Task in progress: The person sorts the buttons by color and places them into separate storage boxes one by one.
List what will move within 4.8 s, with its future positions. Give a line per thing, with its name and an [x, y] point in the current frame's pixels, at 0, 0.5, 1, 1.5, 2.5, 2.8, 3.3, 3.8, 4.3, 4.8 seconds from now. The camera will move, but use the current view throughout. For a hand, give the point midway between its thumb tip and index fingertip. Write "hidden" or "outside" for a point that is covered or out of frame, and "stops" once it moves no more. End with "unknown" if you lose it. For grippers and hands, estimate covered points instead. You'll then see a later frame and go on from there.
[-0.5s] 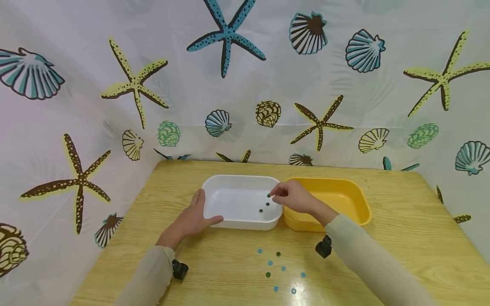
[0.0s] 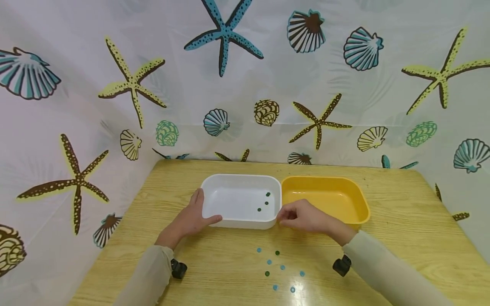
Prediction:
small dark green button: [277, 252] [277, 252] [277, 252] [277, 253] [280, 253] [279, 251] [277, 241] [276, 222] [268, 209] [266, 199]
right hand: [262, 216] [266, 237] [262, 241] [261, 242] [265, 243] [265, 241] [261, 233] [261, 216] [254, 203] [251, 195]

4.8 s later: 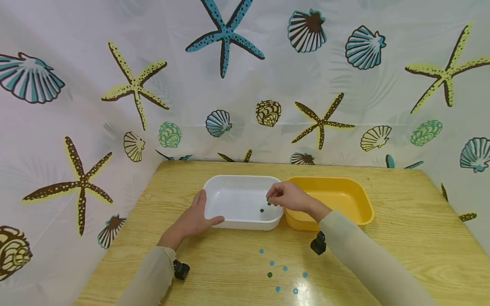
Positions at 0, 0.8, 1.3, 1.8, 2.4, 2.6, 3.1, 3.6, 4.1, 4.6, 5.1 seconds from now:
small dark green button: [268, 200] [263, 191] [262, 189] [263, 201] stops
right hand: [253, 195] [249, 188] [248, 186] [250, 187] [259, 209] [258, 221] [257, 249] [255, 258] stops

